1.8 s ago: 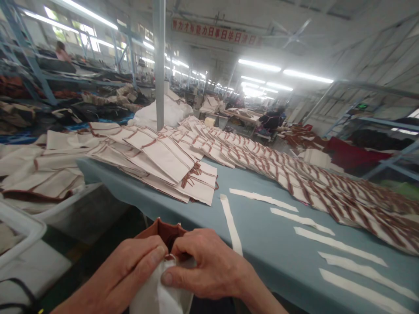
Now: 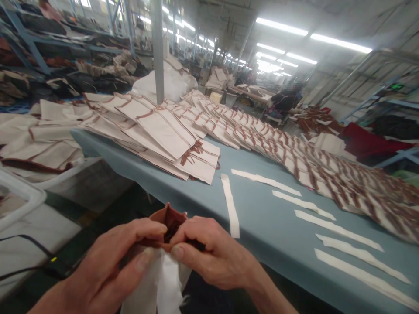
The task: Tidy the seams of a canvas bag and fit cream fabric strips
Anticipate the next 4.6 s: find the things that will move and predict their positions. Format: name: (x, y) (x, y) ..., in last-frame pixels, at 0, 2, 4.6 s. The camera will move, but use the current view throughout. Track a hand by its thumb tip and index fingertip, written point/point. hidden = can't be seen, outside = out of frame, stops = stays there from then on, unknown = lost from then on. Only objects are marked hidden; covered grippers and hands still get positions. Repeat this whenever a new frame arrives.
cream canvas bag with brown lining: (160, 270) (162, 269) (171, 288)
right hand: (168, 252)/(178, 263) (194, 243)/(200, 246) (188, 256)/(188, 268)

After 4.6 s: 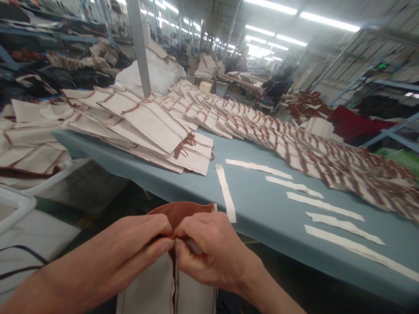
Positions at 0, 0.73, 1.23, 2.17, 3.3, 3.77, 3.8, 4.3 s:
cream canvas bag with brown lining: (169, 272) (180, 263) (176, 263) (170, 281) (173, 284) (177, 286) stops
right hand: (183, 242)/(184, 253) (182, 253)/(187, 253) (189, 255)/(198, 256) (160, 267)/(188, 249) (170, 248)/(177, 250) (177, 243)/(187, 243) (177, 244)/(187, 244) (170, 257)/(176, 256)

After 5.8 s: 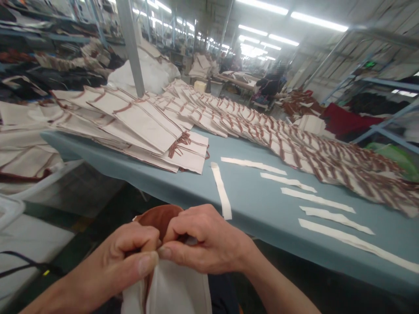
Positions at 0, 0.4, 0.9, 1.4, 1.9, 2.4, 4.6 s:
cream canvas bag with brown lining: (169, 275) (158, 260) (174, 258) (170, 261) (171, 260) (165, 260) hidden
left hand: (152, 253)/(122, 273) (131, 223)/(124, 248) (160, 236)/(164, 242) (168, 241)/(158, 257) stops
right hand: (152, 261)/(177, 261) (193, 216)/(203, 228) (164, 240)/(177, 241) (167, 246)/(177, 232) (161, 264)/(182, 243) (163, 262)/(179, 247) (226, 189)/(223, 184)

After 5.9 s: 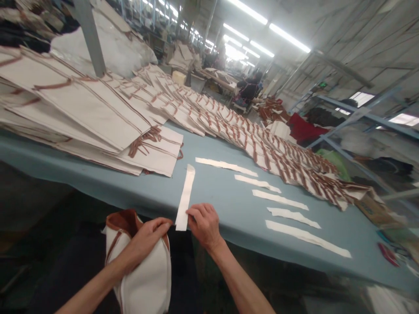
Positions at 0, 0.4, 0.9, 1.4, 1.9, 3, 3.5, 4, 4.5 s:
cream canvas bag with brown lining: (141, 269) (145, 265) (150, 266) (151, 266) (144, 268) (151, 215) (143, 205) (143, 206) (148, 220)
stack of cream fabric strips: (185, 198) (185, 197) (187, 192) (188, 190) (182, 199) (186, 183) (188, 181) (187, 181) (184, 183)
cream fabric strip: hidden hidden hidden (185, 202) (192, 186) (202, 158) (213, 147) (217, 153) (221, 162)
left hand: (172, 223)/(174, 227) (177, 215)/(175, 224) (180, 216)/(176, 224) (179, 210)/(175, 220) (169, 216)/(162, 224) (173, 203)/(179, 197) stops
right hand: (190, 212)/(186, 215) (186, 212)/(183, 215) (180, 220)/(179, 224) (193, 204)/(190, 214) (200, 186)/(199, 191) (213, 147)/(213, 151) (227, 125)/(227, 130) unknown

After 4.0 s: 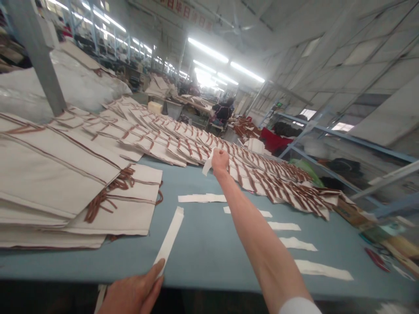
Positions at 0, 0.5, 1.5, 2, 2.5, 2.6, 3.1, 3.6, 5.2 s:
cream canvas bag with brown lining: (106, 298) outside outside outside outside outside outside outside outside
stack of cream fabric strips: (170, 238) (167, 242) (172, 242) (166, 255) (169, 247) (169, 250) (169, 253) (168, 254) (154, 255)
cream fabric strip: (202, 191) (208, 204) (207, 259) stops
left hand: (154, 279)/(163, 262) (152, 281)/(161, 262) (158, 278)/(163, 262) (135, 279)/(146, 263) (131, 292)/(141, 274) (134, 295)/(142, 278) (157, 300)/(153, 302) (155, 298)/(154, 298) (134, 294)/(143, 265)

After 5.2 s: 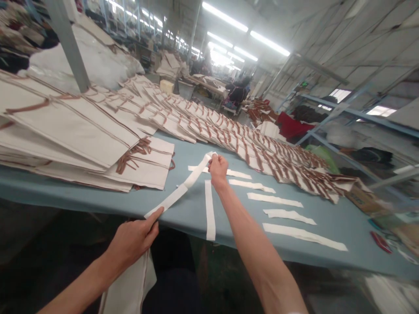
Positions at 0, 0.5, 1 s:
cream canvas bag with brown lining: (128, 283) (144, 257) (138, 241)
left hand: (154, 223)/(160, 209) (149, 225)/(158, 208) (147, 217)/(151, 201)

